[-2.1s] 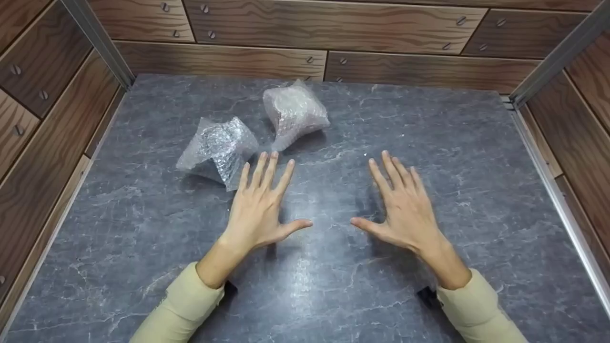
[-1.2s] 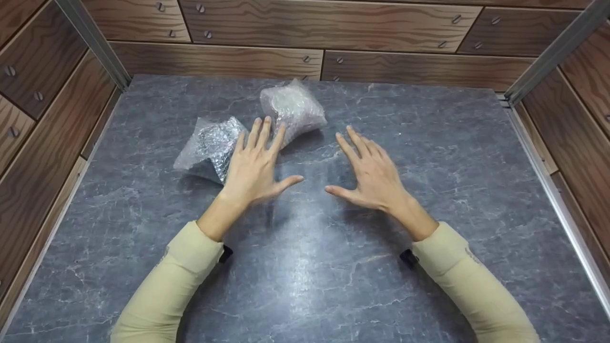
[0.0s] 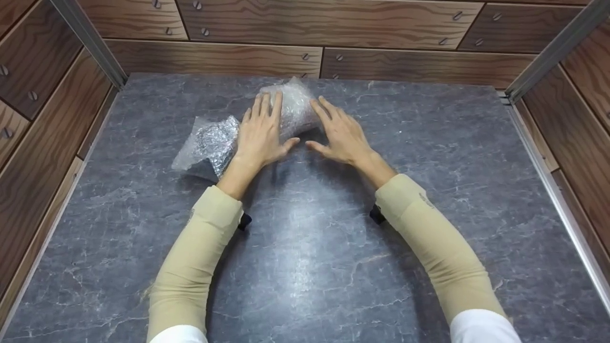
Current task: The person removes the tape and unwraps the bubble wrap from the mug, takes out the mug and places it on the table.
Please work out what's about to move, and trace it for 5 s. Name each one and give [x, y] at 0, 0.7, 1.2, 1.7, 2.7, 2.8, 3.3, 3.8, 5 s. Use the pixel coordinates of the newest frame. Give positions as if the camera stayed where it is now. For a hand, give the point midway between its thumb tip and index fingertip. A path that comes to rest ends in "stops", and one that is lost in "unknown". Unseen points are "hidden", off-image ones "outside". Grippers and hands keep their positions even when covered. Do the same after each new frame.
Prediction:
clear bubble wrap sheet: [294, 107] [293, 105] [294, 106] [296, 108] [303, 120] [304, 122] [309, 129] [314, 135] [320, 155]
red mug with white interior: [293, 104] [293, 102] [294, 103] [296, 106] [303, 118] [304, 119] [309, 126] [314, 133] [319, 153]
left hand: [299, 123] [298, 123] [297, 125] [298, 128] [306, 138] [307, 140] [311, 147] [315, 155] [323, 176]
right hand: [318, 129] [317, 119] [319, 117] [322, 121] [331, 133] [332, 134] [337, 143] [342, 152] [350, 170]

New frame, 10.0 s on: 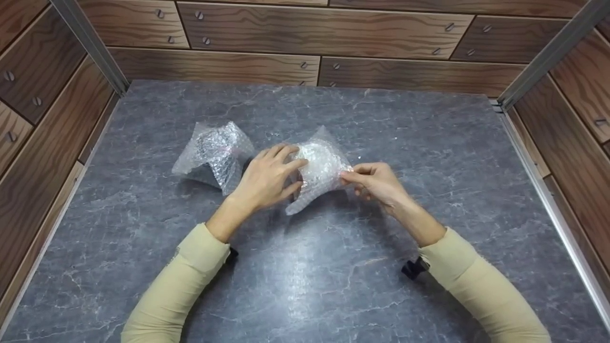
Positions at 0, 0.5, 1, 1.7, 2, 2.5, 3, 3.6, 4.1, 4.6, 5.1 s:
left hand: [314, 177] [313, 177] [310, 176] [328, 177] stops
right hand: [348, 180] [347, 182] [346, 180] [345, 180] [344, 180] [345, 180] [344, 180] [344, 180] [344, 181] [341, 177] [354, 169]

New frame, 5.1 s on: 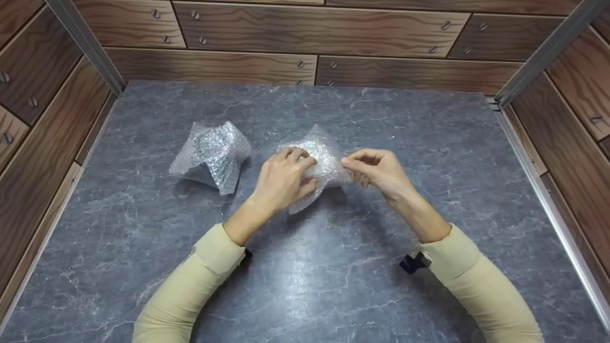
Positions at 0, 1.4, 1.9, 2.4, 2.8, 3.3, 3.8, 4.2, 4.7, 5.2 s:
left hand: [325, 176] [326, 171] [324, 166] [320, 157] [320, 150] [317, 145] [310, 136] [306, 132] [306, 131] [302, 146]
right hand: [351, 167] [352, 180] stops

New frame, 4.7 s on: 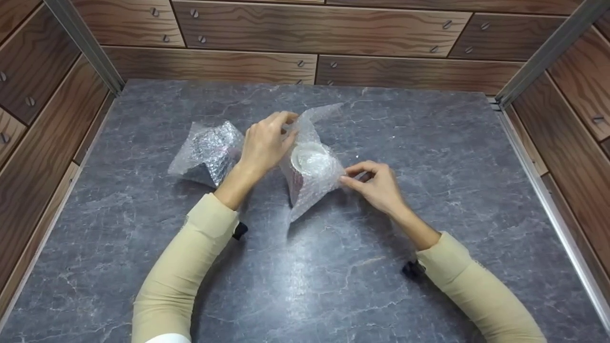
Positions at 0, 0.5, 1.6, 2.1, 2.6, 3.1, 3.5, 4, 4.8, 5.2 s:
clear bubble wrap sheet: [314, 166] [313, 166] [314, 168] [314, 168] [312, 168] [311, 169] [312, 168] [314, 174] [315, 180] [317, 185]
left hand: [306, 131] [302, 147] [307, 176] stops
right hand: [350, 180] [350, 180] [350, 180] [348, 176] [340, 169] [336, 168] [339, 169] [344, 172] [353, 183] [355, 192]

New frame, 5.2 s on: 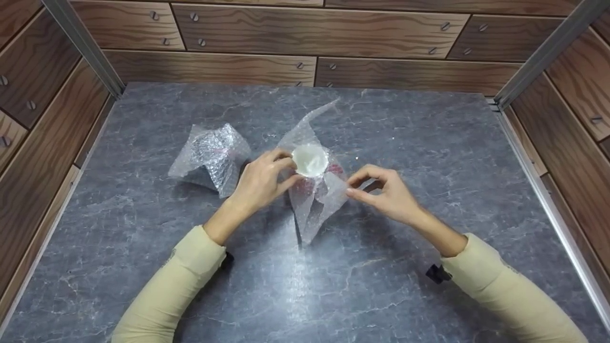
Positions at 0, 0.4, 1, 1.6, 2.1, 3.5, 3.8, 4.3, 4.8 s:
right hand: [355, 194] [356, 202] [354, 213] [352, 225] [349, 230] [339, 184] [337, 179] [332, 178] [332, 177]

